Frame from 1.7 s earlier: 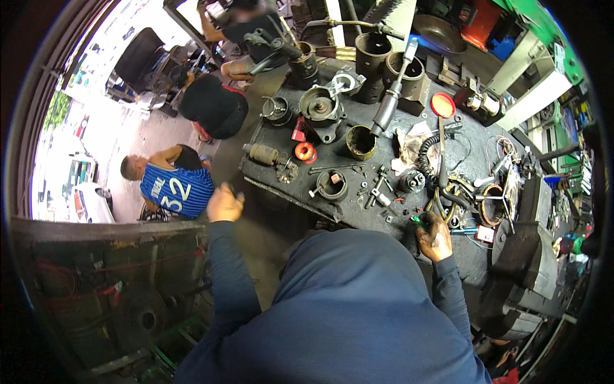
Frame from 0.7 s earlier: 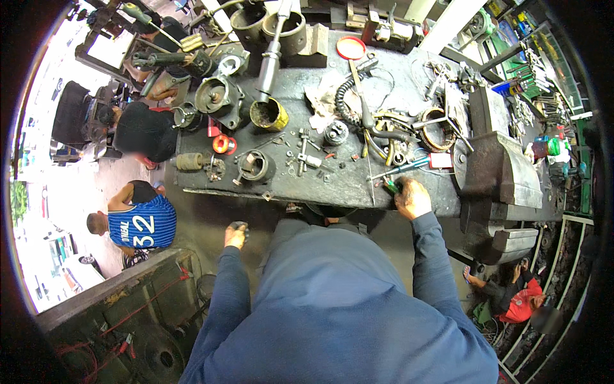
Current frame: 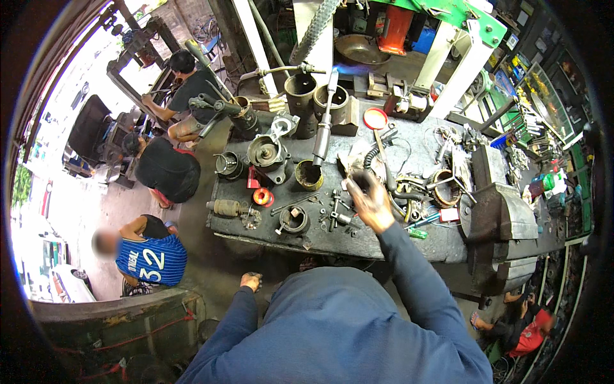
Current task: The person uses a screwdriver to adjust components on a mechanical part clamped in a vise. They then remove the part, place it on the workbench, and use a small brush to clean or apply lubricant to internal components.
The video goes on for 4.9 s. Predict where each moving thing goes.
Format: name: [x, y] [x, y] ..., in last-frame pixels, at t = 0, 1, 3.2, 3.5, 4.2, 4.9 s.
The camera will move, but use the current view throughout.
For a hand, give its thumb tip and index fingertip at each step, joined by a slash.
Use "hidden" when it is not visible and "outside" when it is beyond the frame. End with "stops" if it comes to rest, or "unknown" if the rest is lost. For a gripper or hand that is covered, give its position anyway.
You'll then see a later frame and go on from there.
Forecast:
left hand: [260, 275]/[261, 278] [263, 278]/[264, 279] [438, 285]/[437, 281] [478, 303]/[478, 301] [482, 281]/[479, 278] [490, 314]/[489, 312]
right hand: [348, 185]/[351, 179] [343, 149]/[337, 150] [360, 374]/[359, 370] [391, 371]/[389, 369] [456, 370]/[453, 371] [426, 326]/[422, 323]

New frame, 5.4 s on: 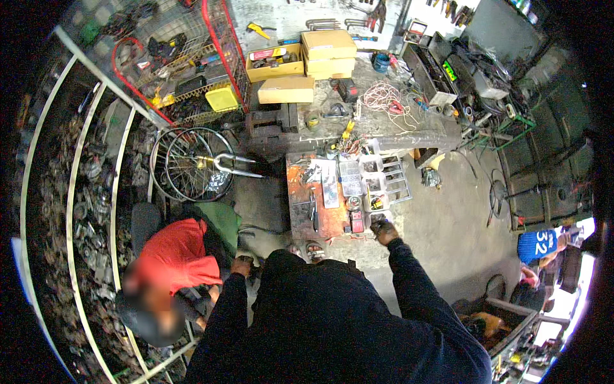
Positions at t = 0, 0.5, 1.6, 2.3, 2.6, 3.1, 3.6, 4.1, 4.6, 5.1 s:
dark cylindrical motor housing: hidden hidden hidden [523, 334] [523, 334] [523, 334] [523, 334] [520, 336] [513, 336] [537, 322]
left hand: [250, 259]/[250, 259] [251, 245]/[249, 246] [323, 272]/[314, 273] [448, 216]/[444, 213] [482, 236]/[481, 234] [488, 243]/[486, 239] [517, 280]/[516, 280] [519, 328]/[520, 342] [515, 332]/[514, 339] [535, 321]/[537, 324]
right hand: [369, 228]/[371, 226] [371, 325]/[372, 319] [409, 329]/[409, 326] [440, 320]/[434, 322] [444, 320]/[437, 322] [461, 324]/[456, 324] [458, 315]/[455, 313] [479, 305]/[476, 303] [461, 306]/[453, 307] [466, 315]/[461, 313]

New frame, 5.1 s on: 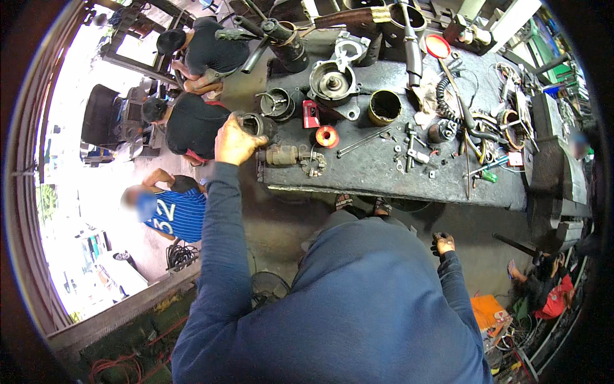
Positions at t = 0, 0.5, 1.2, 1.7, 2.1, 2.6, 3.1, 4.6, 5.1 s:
black cylindrical starter solenoid: [442, 132] [442, 132] [442, 132] [442, 130] [418, 186] [417, 182] stops
orange hacksaw blade: [467, 171] [467, 171] [467, 171] [467, 171] [467, 171] [475, 153] [471, 198] [483, 202] [482, 203]
dark cylindrical motor housing: [251, 129] [271, 130] stops
left hand: [265, 138]/[246, 119] [276, 136]/[246, 103] [422, 148]/[414, 119] [429, 141]/[421, 119] [408, 194]/[398, 173] [411, 196]/[401, 162] [409, 195]/[409, 161] [416, 192]/[416, 167] [415, 191]/[415, 167]
right hand: [433, 233]/[434, 235] [428, 260]/[429, 263] [455, 233]/[454, 236] [456, 250]/[456, 251] [467, 185]/[472, 180] [474, 189]/[471, 188] [468, 204]/[466, 183] [449, 207]/[444, 190] [448, 213]/[442, 192]

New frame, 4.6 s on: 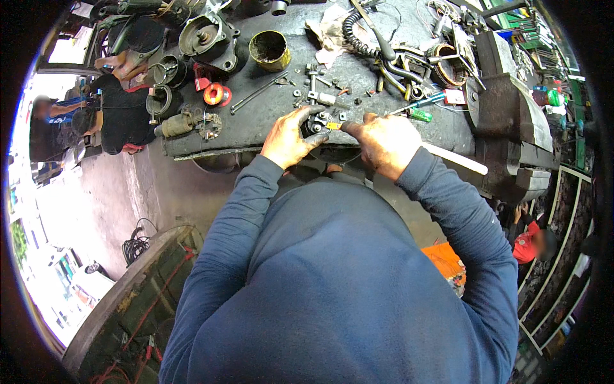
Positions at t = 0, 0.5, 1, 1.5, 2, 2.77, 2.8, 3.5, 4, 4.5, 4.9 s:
black cylindrical starter solenoid: [316, 124] [317, 124] [317, 123] [317, 124] [317, 124] [314, 127] [315, 126] [314, 124] [313, 123] [316, 125] [303, 134]
orange hacksaw blade: [408, 143] [407, 144] [410, 145] [416, 149] [413, 150] [408, 153] [409, 154] [408, 151] [407, 147] [423, 159] [406, 194]
left hand: [325, 139]/[322, 111] [324, 138]/[321, 111] [324, 138]/[322, 111] [324, 138]/[321, 111] [324, 138]/[321, 111] [324, 140]/[321, 115] [324, 139]/[321, 114] [323, 136]/[320, 111] [324, 136]/[320, 111] [321, 143]/[321, 109] [307, 146]/[295, 120]
right hand: [364, 152]/[356, 132] [365, 159]/[354, 135] [364, 154]/[355, 133] [365, 163]/[358, 137] [365, 152]/[356, 138] [366, 163]/[360, 135] [367, 163]/[360, 135] [362, 148]/[361, 141] [365, 150]/[358, 135] [387, 152]/[376, 137] [379, 178]/[374, 167]

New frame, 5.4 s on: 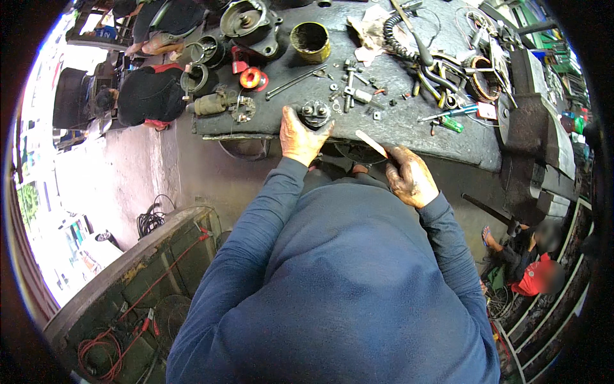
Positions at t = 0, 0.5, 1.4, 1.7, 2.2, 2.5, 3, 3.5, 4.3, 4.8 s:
orange hacksaw blade: [401, 165] [374, 135] [381, 130] [382, 131] [391, 144] [391, 149] [389, 149] [389, 141] [389, 137] [382, 134]
left hand: [330, 123]/[300, 109] [327, 125]/[311, 104] [328, 129]/[312, 109] [328, 130]/[312, 109] [329, 130]/[313, 109] [328, 128]/[313, 107] [325, 127]/[312, 109] [325, 127]/[310, 110] [329, 128]/[314, 107] [331, 128]/[315, 107]
right hand: [389, 165]/[382, 147] [357, 141]/[356, 133] [365, 143]/[358, 124] [361, 151]/[357, 125] [362, 155]/[352, 124] [369, 154]/[349, 127] [362, 149]/[350, 134] [364, 147]/[354, 132] [369, 153]/[349, 122] [367, 142]/[357, 125]

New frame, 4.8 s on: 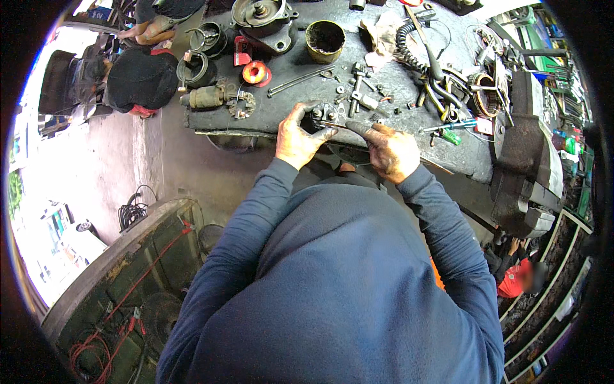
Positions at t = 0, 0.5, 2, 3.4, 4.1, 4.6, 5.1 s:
orange hacksaw blade: [386, 142] [388, 138] [390, 179] [389, 149] [409, 170] [489, 128] [514, 78]
left hand: [334, 131]/[319, 108] [334, 131]/[319, 108] [337, 130]/[319, 106] [328, 126]/[316, 106] [334, 132]/[320, 112] [308, 141]/[287, 109] [259, 212]/[252, 212]
right hand: [369, 149]/[361, 131] [374, 148]/[358, 126] [379, 171]/[378, 161] [360, 142]/[343, 124] [384, 157]/[379, 147] [489, 137]/[492, 127] [513, 78]/[516, 73]

